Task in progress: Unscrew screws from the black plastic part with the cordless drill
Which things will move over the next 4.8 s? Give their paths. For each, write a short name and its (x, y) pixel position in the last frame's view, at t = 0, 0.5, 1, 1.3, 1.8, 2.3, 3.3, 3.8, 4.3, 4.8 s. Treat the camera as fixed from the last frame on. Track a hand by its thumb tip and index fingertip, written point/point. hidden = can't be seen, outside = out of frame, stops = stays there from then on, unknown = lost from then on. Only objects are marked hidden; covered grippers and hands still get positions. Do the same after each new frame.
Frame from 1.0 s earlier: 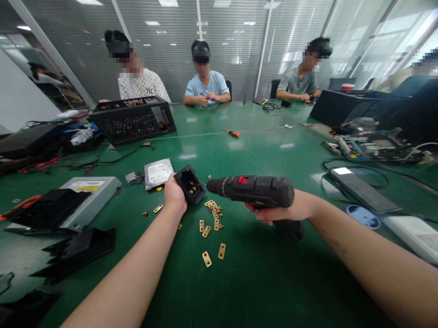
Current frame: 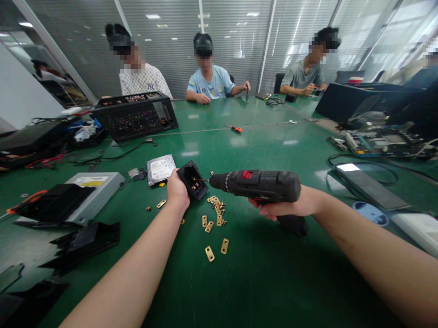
right hand: (261, 217)/(241, 197) (261, 218)/(238, 193) (260, 218)/(244, 200) (261, 219)/(252, 206) (260, 218)/(250, 205) (260, 218)/(254, 207) (259, 219)/(252, 208) (260, 218)/(243, 202) (260, 217)/(236, 194) (260, 218)/(237, 196)

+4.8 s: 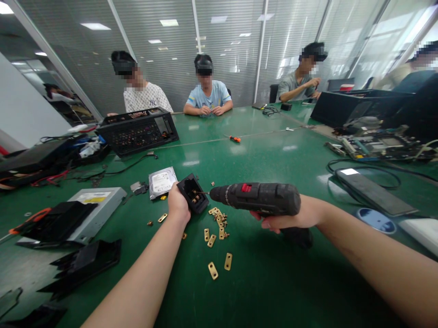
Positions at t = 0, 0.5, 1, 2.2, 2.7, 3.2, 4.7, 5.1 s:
right hand: (263, 230)/(239, 208) (263, 233)/(248, 217) (263, 232)/(258, 221) (263, 232)/(256, 219) (263, 232)/(259, 222) (263, 232)/(259, 221) (263, 227)/(255, 215) (265, 232)/(248, 214)

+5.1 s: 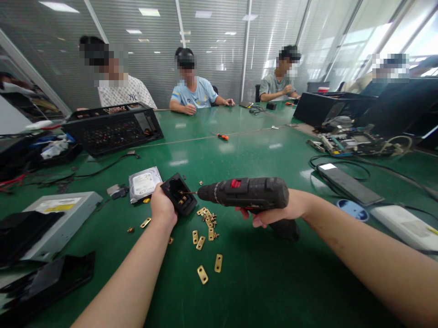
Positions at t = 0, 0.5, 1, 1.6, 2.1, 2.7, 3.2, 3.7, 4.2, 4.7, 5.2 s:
black cordless drill: (250, 193) (250, 196) (248, 195) (249, 196) (248, 195) (245, 204) (246, 203) (249, 201) (249, 202) (250, 207) (249, 202)
right hand: (255, 230)/(237, 213) (255, 230)/(232, 213) (256, 228)/(224, 205) (256, 229)/(227, 208) (254, 234)/(235, 215) (254, 248)/(235, 221) (256, 244)/(236, 221) (259, 243)/(241, 219) (260, 244)/(228, 211) (258, 248)/(242, 228) (256, 240)/(237, 222)

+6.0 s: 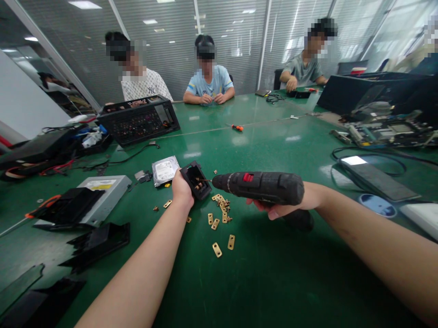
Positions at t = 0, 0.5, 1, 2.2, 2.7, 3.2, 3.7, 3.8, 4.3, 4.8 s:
right hand: (269, 223)/(249, 206) (271, 223)/(250, 204) (268, 222)/(242, 197) (266, 223)/(234, 188) (267, 223)/(235, 187) (268, 224)/(236, 191) (268, 224)/(238, 193) stops

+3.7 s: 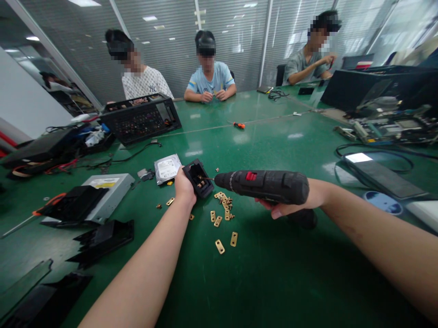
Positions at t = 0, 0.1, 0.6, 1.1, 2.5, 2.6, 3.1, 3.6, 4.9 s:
right hand: (271, 221)/(241, 190) (271, 221)/(241, 190) (271, 221)/(240, 189) (273, 221)/(242, 191) (270, 219)/(239, 186) (270, 219)/(239, 186) (271, 219)/(240, 188) (272, 219)/(241, 189) (275, 215)/(255, 199)

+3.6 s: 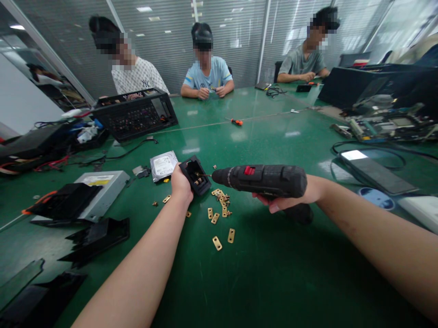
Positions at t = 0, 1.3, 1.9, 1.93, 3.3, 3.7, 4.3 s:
right hand: (269, 216)/(239, 185) (272, 211)/(252, 195) (276, 210)/(249, 196) (277, 212)/(249, 196) (275, 226)/(255, 204) (275, 225)/(247, 200) (278, 227)/(242, 198)

